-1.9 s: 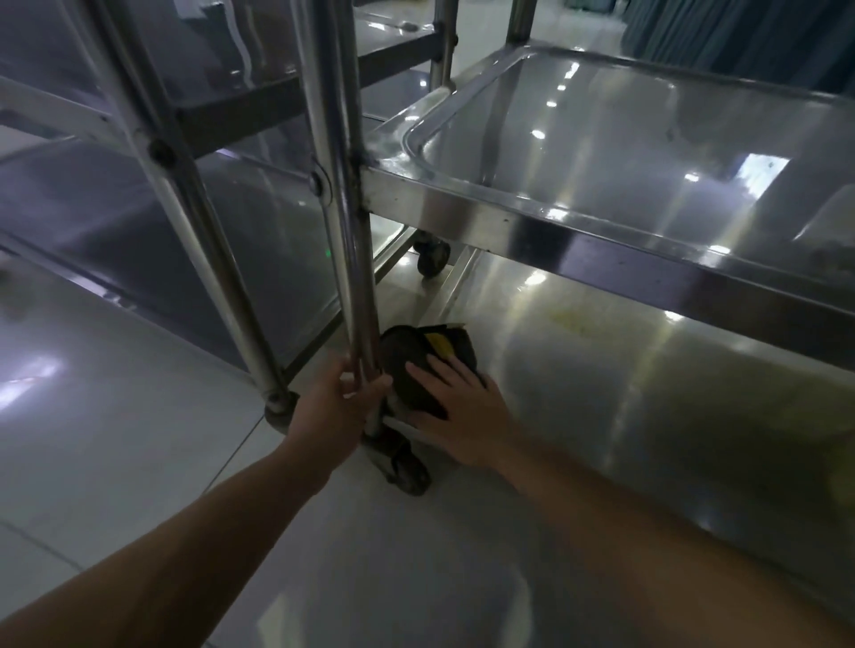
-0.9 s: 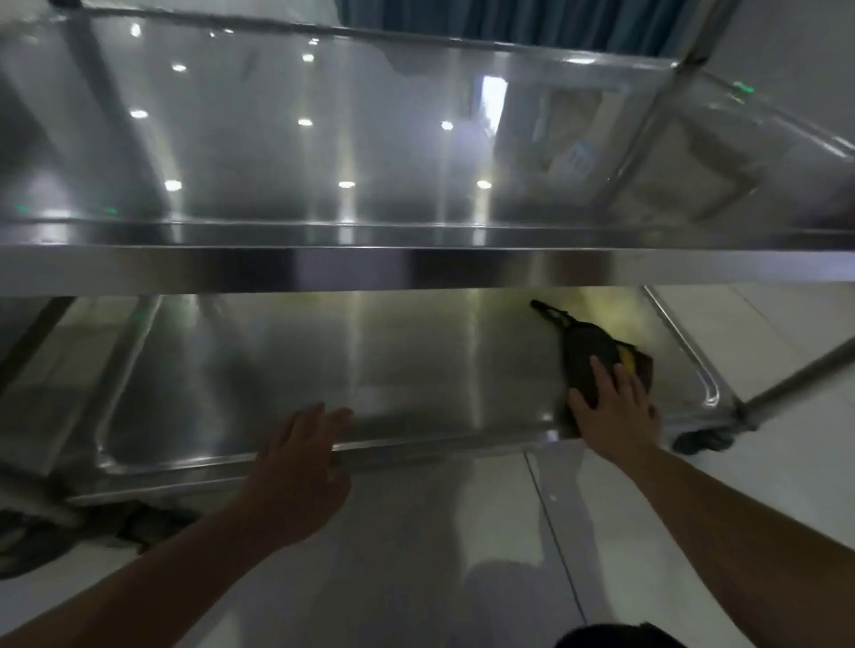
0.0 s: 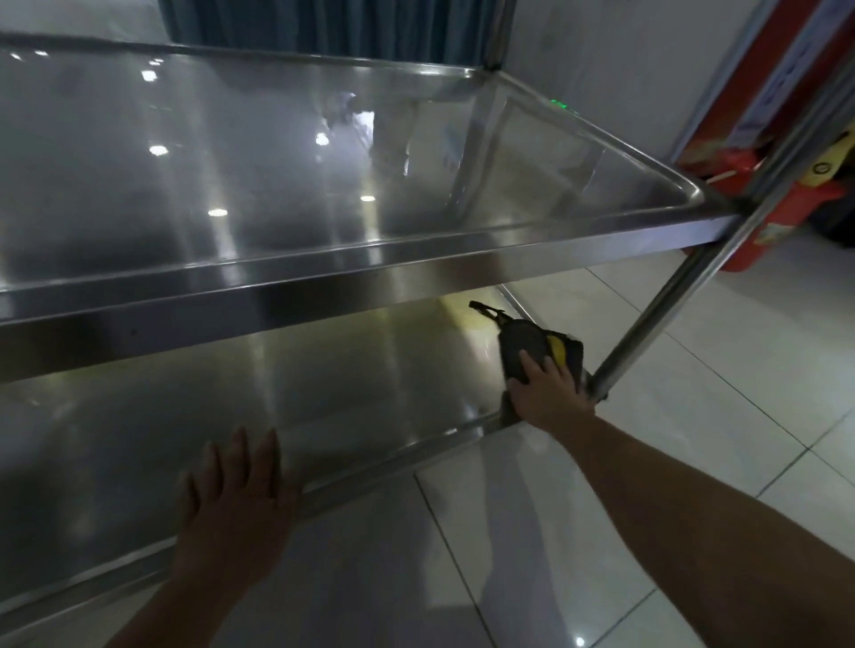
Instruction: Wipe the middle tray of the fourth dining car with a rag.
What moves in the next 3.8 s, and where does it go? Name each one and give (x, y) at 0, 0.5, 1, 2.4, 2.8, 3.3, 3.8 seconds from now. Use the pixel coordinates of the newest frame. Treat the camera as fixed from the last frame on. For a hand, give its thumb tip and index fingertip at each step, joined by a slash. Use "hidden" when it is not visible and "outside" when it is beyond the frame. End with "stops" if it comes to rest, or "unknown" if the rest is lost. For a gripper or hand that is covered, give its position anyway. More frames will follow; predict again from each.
dark rag with yellow patch: (540, 355) (414, 357) (392, 340) outside (15, 565) outside outside
left hand: (294, 486)/(267, 444) (297, 491)/(268, 466) (263, 468)/(260, 445) outside outside outside outside
right hand: (508, 382)/(516, 360) (432, 396)/(419, 359) (366, 376)/(368, 338) outside outside/(11, 585) outside outside

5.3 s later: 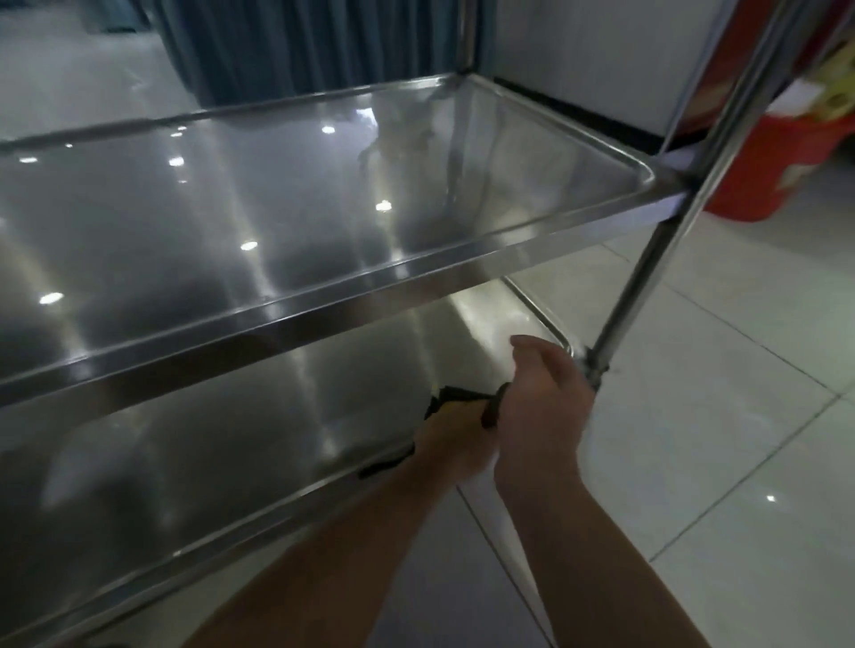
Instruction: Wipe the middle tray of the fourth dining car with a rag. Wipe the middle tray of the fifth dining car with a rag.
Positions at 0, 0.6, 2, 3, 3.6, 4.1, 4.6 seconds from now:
dark rag with yellow patch: (461, 408) hidden hidden outside outside outside outside

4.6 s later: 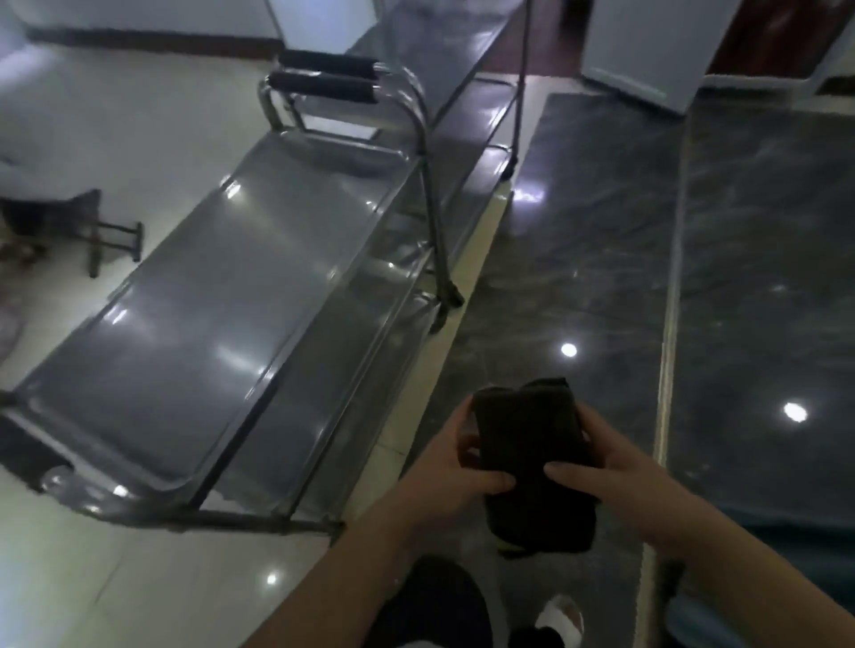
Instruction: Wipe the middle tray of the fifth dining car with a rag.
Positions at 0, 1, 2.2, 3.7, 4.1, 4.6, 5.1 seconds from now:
dark rag with yellow patch: (534, 465) (485, 282) (410, 315) (407, 345) (419, 320) (374, 415) (380, 345)
left hand: (515, 483)/(504, 397) (444, 296)/(441, 277) (399, 402)/(374, 392) (398, 404)/(370, 397) (387, 425)/(359, 419) (371, 476)/(340, 476) (385, 472)/(351, 472)
right hand: (547, 470)/(534, 400) (498, 292)/(451, 269) (410, 321)/(398, 312) (415, 349)/(402, 351) (427, 328)/(415, 323) (384, 431)/(366, 425) (373, 352)/(367, 342)

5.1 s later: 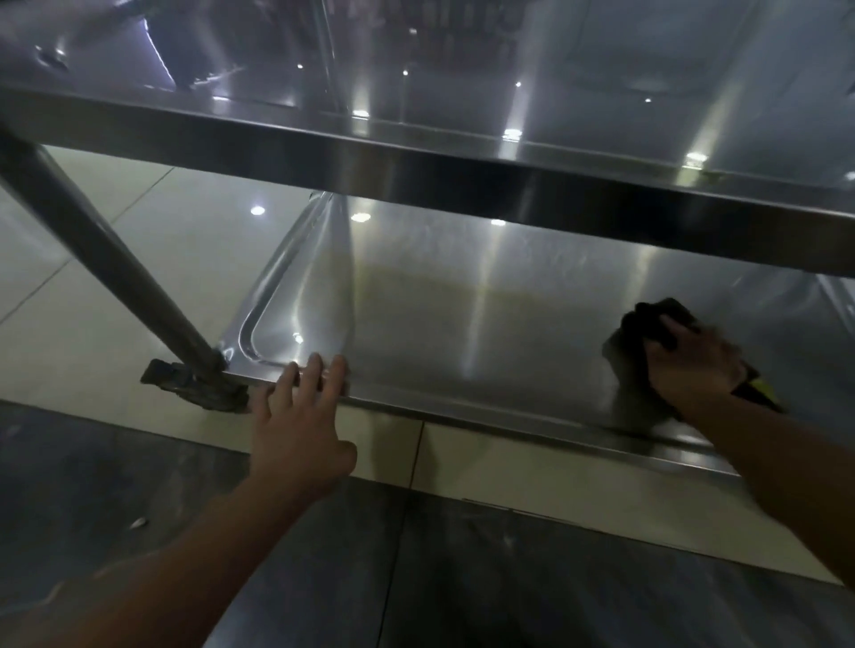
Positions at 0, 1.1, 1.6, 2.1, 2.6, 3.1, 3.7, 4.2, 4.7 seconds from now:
dark rag with yellow patch: (675, 350) (493, 280) (349, 387) (446, 364) (394, 256) (348, 289) (374, 399) (616, 449) outside
left hand: (349, 442)/(335, 352) (320, 463)/(322, 371) (239, 396)/(232, 356) (191, 325)/(180, 326) (231, 374)/(224, 359) (235, 379)/(228, 371) (265, 475)/(242, 456) (497, 474)/(507, 420) (659, 541)/(686, 460)
right hand: (648, 337)/(665, 319) (463, 281)/(471, 259) (346, 425)/(322, 384) (424, 388)/(419, 353) (369, 269)/(372, 241) (333, 309)/(321, 281) (379, 429)/(338, 403) (613, 500)/(587, 431) outside

